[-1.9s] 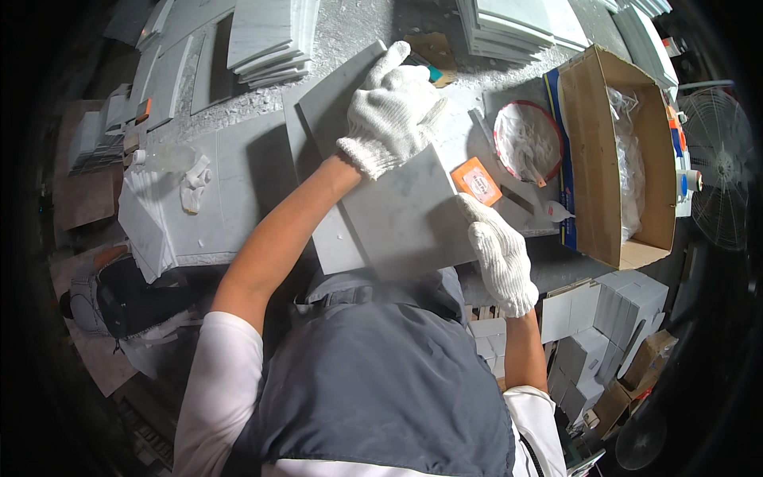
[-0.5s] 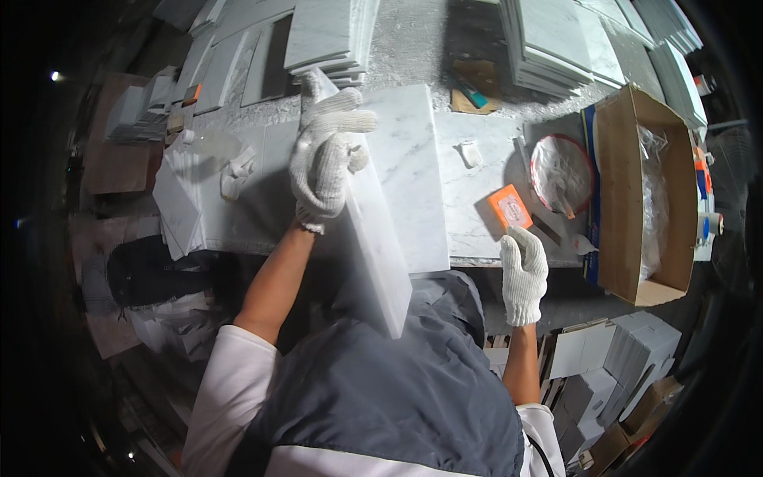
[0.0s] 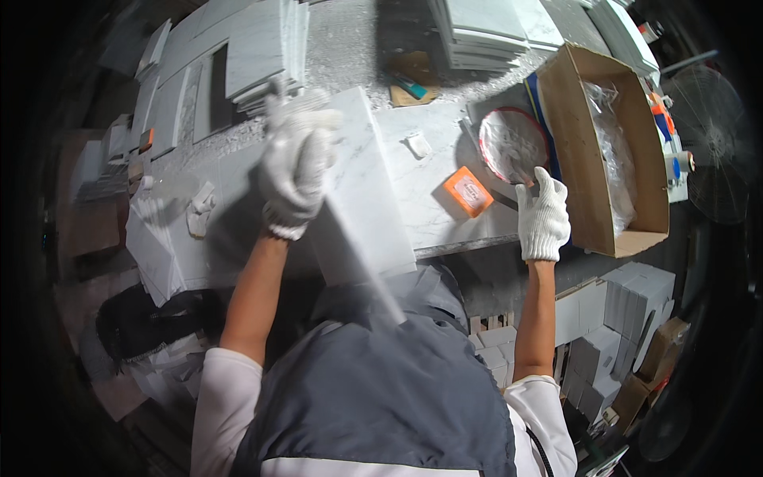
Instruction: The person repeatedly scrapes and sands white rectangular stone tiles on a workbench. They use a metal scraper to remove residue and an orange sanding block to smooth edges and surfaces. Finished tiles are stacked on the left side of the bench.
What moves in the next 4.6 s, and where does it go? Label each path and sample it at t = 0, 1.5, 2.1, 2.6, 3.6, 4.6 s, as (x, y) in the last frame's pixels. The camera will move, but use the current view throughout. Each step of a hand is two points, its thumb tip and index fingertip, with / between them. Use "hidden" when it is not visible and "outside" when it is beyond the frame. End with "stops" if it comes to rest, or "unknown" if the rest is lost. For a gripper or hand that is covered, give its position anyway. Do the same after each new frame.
white marble tile with grey spots: (334, 215) (350, 215) (349, 219) (348, 221) (344, 213) (348, 207)
thin metal scraper blade: (525, 175) (329, 197) (329, 202) (333, 215) (333, 224) (338, 222)
left hand: (323, 135)/(326, 115) (348, 156)/(330, 105) (339, 145)/(322, 98) (340, 143)/(339, 130) (339, 142)/(346, 137) (352, 150)/(349, 122)
right hand: (523, 189)/(537, 174) (369, 197)/(348, 177) (371, 211)/(352, 188) (373, 226)/(358, 205) (378, 235)/(359, 211) (395, 233)/(357, 209)

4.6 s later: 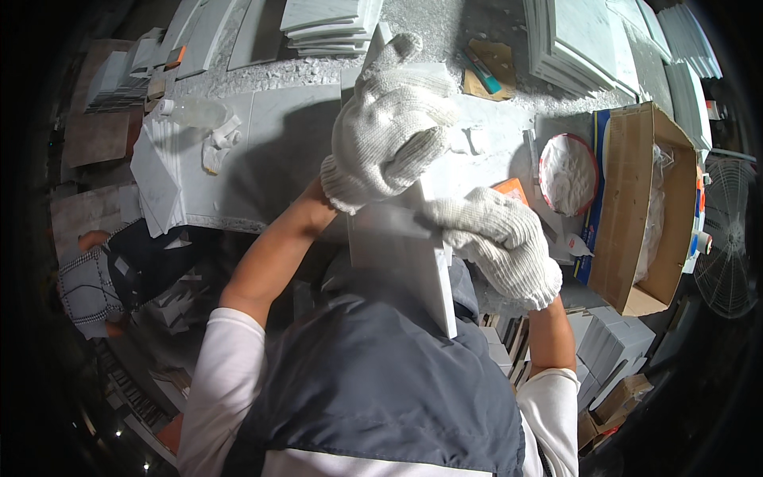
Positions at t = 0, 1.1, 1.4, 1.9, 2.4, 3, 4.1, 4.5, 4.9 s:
white marble tile with grey spots: (411, 203) (406, 207) (399, 206) (406, 210) (406, 207) (399, 213) (398, 203) stops
thin metal scraper blade: (403, 222) (401, 238) (482, 228) (408, 201) (394, 191) (391, 204) (394, 215) (378, 231) (382, 239)
left hand: (435, 142)/(440, 108) (413, 121)/(426, 127) (430, 136)/(435, 111) (408, 139)/(408, 107) (411, 128)/(408, 86) (395, 125)/(395, 79) (414, 144)/(417, 102) (410, 137)/(415, 119) (411, 138)/(417, 112)
right hand: (455, 246)/(426, 212) (457, 259)/(425, 237) (497, 253)/(481, 230) (441, 223)/(429, 192) (436, 212)/(417, 183) (432, 222)/(417, 193) (437, 241)/(421, 211) (433, 256)/(408, 221) (447, 249)/(398, 225)

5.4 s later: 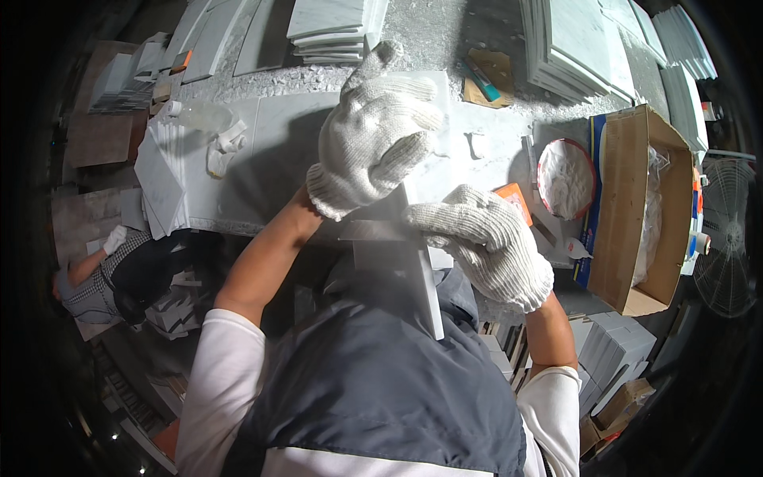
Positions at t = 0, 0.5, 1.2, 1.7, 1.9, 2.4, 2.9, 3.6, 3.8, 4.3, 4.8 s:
white marble tile with grey spots: (402, 200) (400, 204) (426, 191) (434, 178) (433, 178) (432, 184) (426, 185) (430, 187) (430, 190) (425, 186) (426, 181)
thin metal scraper blade: (381, 231) (387, 249) (574, 195) (564, 194) (564, 192) (563, 209) stops
orange sanding block: (511, 203) (511, 203) (511, 203) (511, 203) (511, 203) (509, 204) (503, 196) (507, 220) (507, 225) (502, 224) (498, 229)
left hand: (422, 126)/(425, 119) (423, 135)/(425, 118) (476, 139)/(472, 120) (510, 157)/(486, 144) (503, 153)/(480, 142) (505, 164)/(505, 148) (492, 149)/(474, 136) (500, 133)/(477, 130) (504, 131)/(480, 129) (513, 123)/(490, 123) (513, 115)/(491, 116)
right hand: (446, 254)/(411, 224) (448, 258)/(412, 238) (579, 208)/(582, 201) (559, 206)/(563, 199) (558, 207)/(563, 201) (491, 225)/(516, 196) (512, 214)/(506, 187) (525, 222)/(509, 197) (524, 227)/(507, 205) (507, 227)/(499, 210) (493, 230)/(497, 206)

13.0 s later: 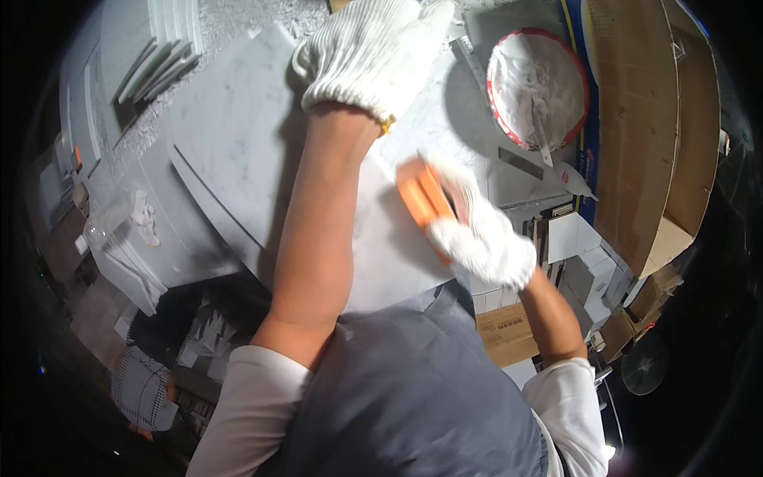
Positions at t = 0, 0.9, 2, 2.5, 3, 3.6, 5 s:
white marble tile with grey spots: (320, 191) (318, 179) (335, 191) (314, 202) (291, 262) (258, 289) (158, 217)
orange sanding block: (426, 205) (447, 164) stops
left hand: (450, 23)/(410, 49) (358, 302)/(370, 251) (325, 230)/(308, 175) (374, 298)/(382, 276) (223, 243)/(202, 193) (225, 283)/(183, 236) (148, 291)/(135, 261)
right hand: (433, 241)/(431, 171) (451, 232)/(451, 186) (451, 288)/(434, 258) (402, 287)/(388, 249) (394, 331)/(393, 289) (359, 344)/(345, 340) (337, 253)/(330, 173)

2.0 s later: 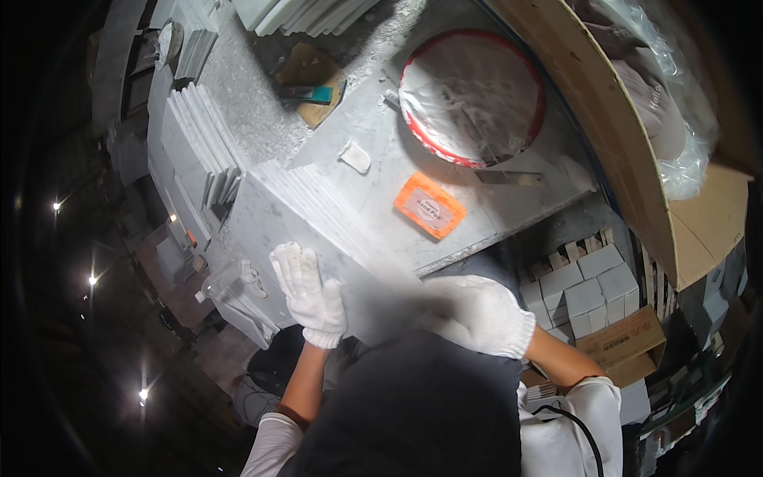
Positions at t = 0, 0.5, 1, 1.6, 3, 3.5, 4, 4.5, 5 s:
white marble tile with grey spots: (320, 256) (321, 263) (290, 302) (282, 318) (230, 281) (239, 291) (231, 311) (232, 306) (232, 258)
left hand: (333, 281)/(309, 247) (379, 329)/(384, 311) (262, 293)/(250, 267) (266, 314)/(249, 290) (228, 318)/(223, 303) (239, 322)/(238, 310) (246, 305)/(257, 296) (251, 294)/(255, 286) (229, 280)/(229, 271)
right hand: (432, 321)/(414, 295) (403, 320)/(400, 289) (361, 352)/(344, 319) (356, 362)/(321, 352) (329, 296)/(319, 244) (303, 302)/(293, 255) (304, 404)/(265, 391) (296, 402)/(275, 391) (327, 326)/(332, 314)

